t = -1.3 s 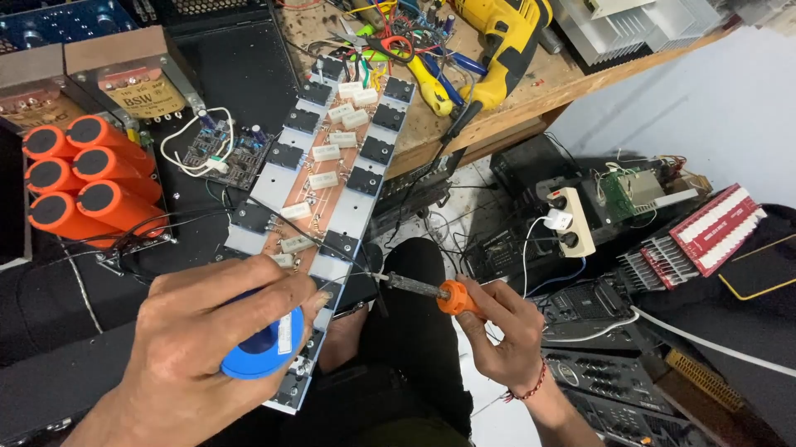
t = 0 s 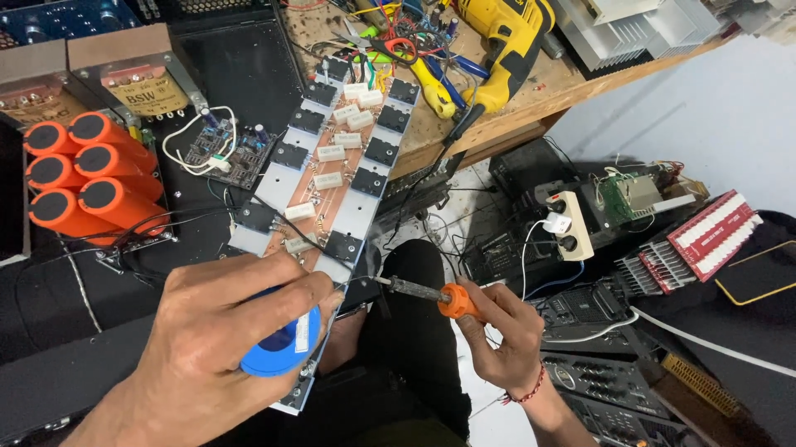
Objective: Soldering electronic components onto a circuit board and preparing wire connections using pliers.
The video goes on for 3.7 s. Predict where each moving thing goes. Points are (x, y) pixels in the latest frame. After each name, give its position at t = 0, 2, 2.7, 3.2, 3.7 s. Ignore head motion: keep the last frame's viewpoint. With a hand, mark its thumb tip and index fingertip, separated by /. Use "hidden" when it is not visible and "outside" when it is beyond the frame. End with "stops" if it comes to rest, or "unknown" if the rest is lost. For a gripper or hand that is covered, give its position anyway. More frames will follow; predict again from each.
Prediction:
orange-handled soldering iron: (455, 300) (472, 253) outside outside outside
blue spool of solder wire: (280, 335) (13, 254) hidden hidden hidden
thin black wire: (305, 236) hidden hidden hidden (232, 212)
left hand: (329, 306)/(329, 293) (67, 209)/(77, 206) unknown
right hand: (461, 314)/(462, 282) (477, 277)/(477, 292) outside (639, 7)/outside (453, 76)/(463, 66)

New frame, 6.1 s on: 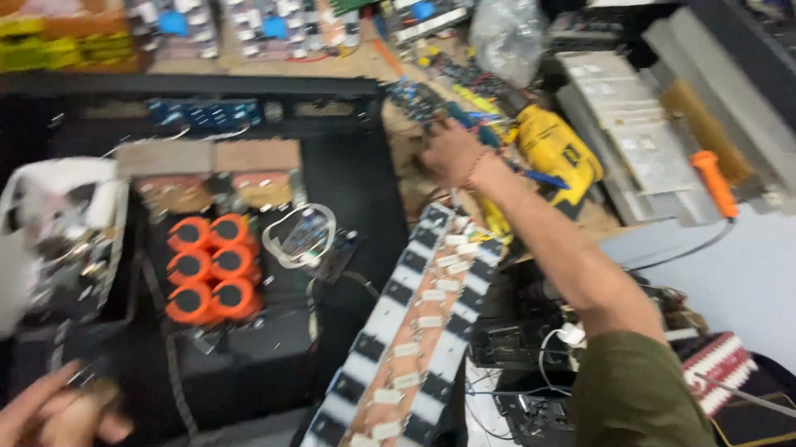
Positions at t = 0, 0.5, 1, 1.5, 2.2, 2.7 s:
green-handled cutting pliers: hidden (449, 91) (539, 321) (543, 399) (537, 390) (541, 390)
thin black wire: hidden (174, 350) (482, 308) (494, 370) (500, 358) (505, 355)
right hand: (432, 171)/(434, 161) (460, 55)/(444, 68) (503, 313)/(538, 269) (505, 386)/(513, 336) (496, 373)/(514, 330) (503, 374)/(521, 331)

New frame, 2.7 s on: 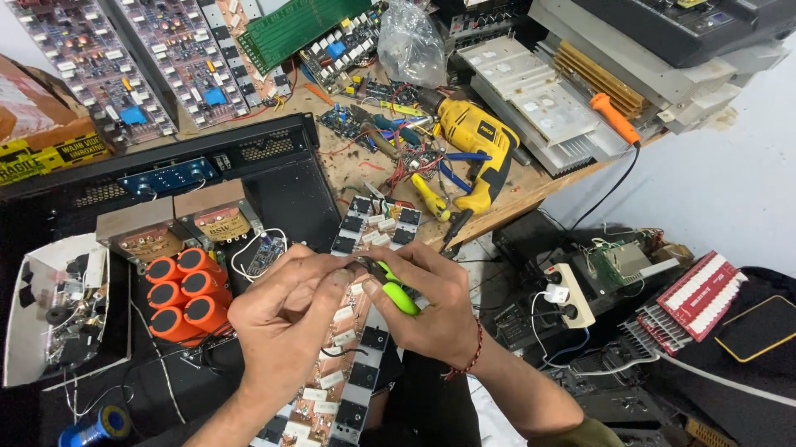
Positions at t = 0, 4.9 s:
orange-handled soldering iron: (602, 104) (741, 201)
green-handled cutting pliers: (391, 286) (353, 231)
thin black wire: (350, 263) (232, 334)
left hand: (343, 276)/(346, 262) outside
right hand: (366, 284)/(370, 249) (598, 252)/(609, 268)

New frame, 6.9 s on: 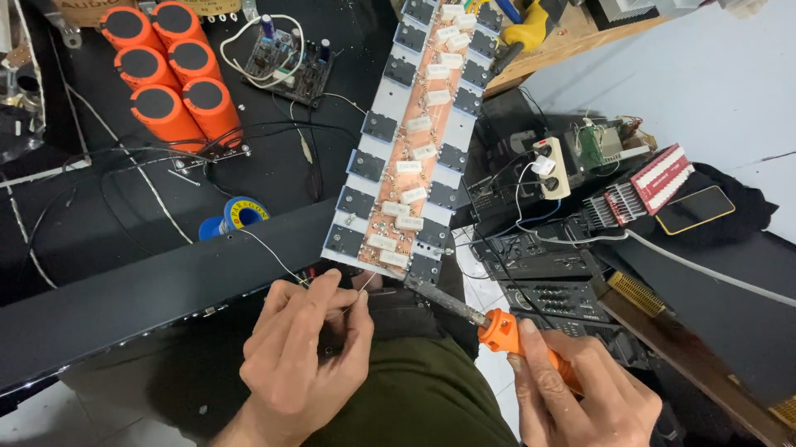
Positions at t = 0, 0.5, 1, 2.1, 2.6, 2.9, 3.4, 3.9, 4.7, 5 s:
orange-handled soldering iron: (498, 330) (492, 339) (491, 341) (507, 339) (494, 335) (492, 345) (488, 344) (479, 344) stops
left hand: (358, 297)/(335, 274) (360, 296)/(339, 270) (366, 294)/(344, 265) (312, 294)/(318, 279) (303, 289)/(313, 285) (317, 282)/(321, 289) (332, 287)/(338, 290) (335, 288)/(338, 291) (340, 288)/(344, 289) (345, 288)/(345, 286)
right hand: (518, 351)/(522, 321) (519, 354)/(521, 329) (509, 364)/(515, 333) (523, 354)/(534, 340) (509, 352)/(517, 333) (513, 362)/(517, 339) (513, 369)/(517, 337) (505, 370)/(503, 337) stops

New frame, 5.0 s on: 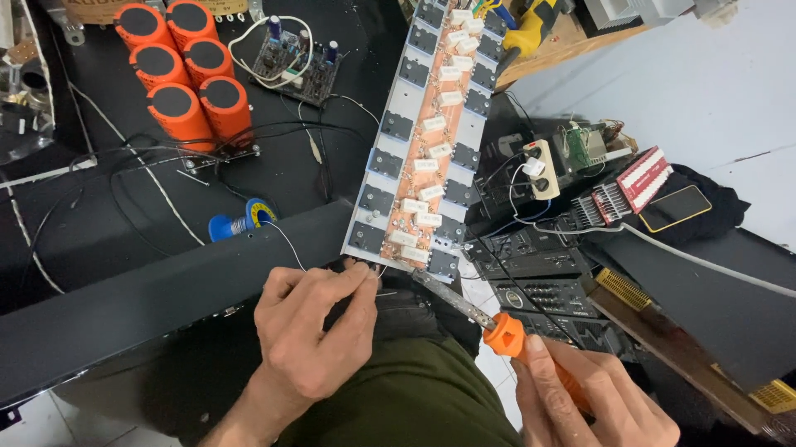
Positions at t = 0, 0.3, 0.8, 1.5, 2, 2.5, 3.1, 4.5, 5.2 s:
orange-handled soldering iron: (504, 333) (504, 333) (518, 342) (509, 338) (533, 321) (539, 302) (560, 252) (521, 179) (511, 175)
left hand: (373, 283)/(376, 281) (368, 279)/(378, 280) (332, 291)/(350, 271) (354, 292)/(359, 283) (361, 290)/(374, 290) (371, 288)/(385, 290) (362, 277)/(380, 277) (343, 232)/(342, 224) (355, 218)/(345, 195)
right hand: (529, 363)/(526, 327) (533, 361)/(527, 325) (540, 363)/(544, 332) (533, 361)/(533, 330) (555, 341)/(561, 319) (556, 319)/(565, 299) (578, 258)/(587, 251) (545, 188)/(548, 173) (533, 186)/(536, 160)

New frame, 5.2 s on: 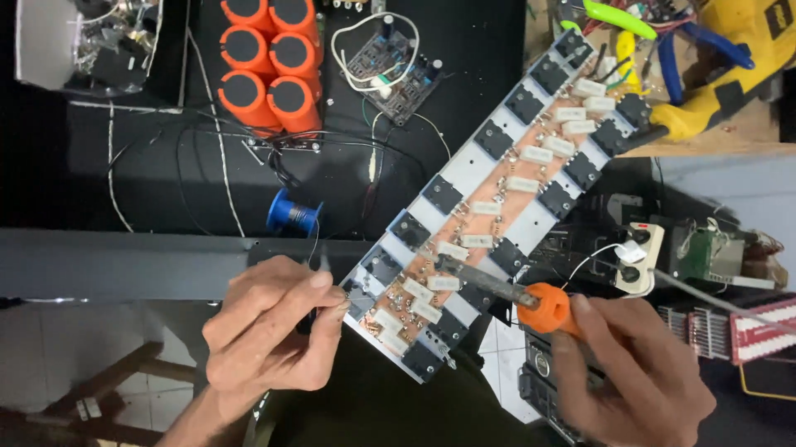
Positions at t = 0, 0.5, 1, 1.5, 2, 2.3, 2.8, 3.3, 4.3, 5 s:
orange-handled soldering iron: (542, 307) (547, 375) (545, 382) (543, 387) (540, 392) (554, 391) (535, 387) (521, 402) (513, 404) (516, 407)
left hand: (335, 288)/(322, 273) (341, 288)/(341, 278) (334, 284)/(342, 275) (347, 291)/(344, 277) (343, 284)/(349, 281) (341, 282)/(341, 280) (343, 286)/(346, 280) (343, 286)/(346, 284) (353, 299)/(356, 288) (358, 300)/(356, 292)
right hand: (562, 332)/(578, 309) (563, 419)/(577, 377) (566, 422)/(575, 379) (569, 435)/(572, 382) (559, 446)/(564, 378) (576, 445)/(580, 382) (549, 442)/(558, 385) outside/(546, 402) outside/(538, 412) outside/(540, 410)

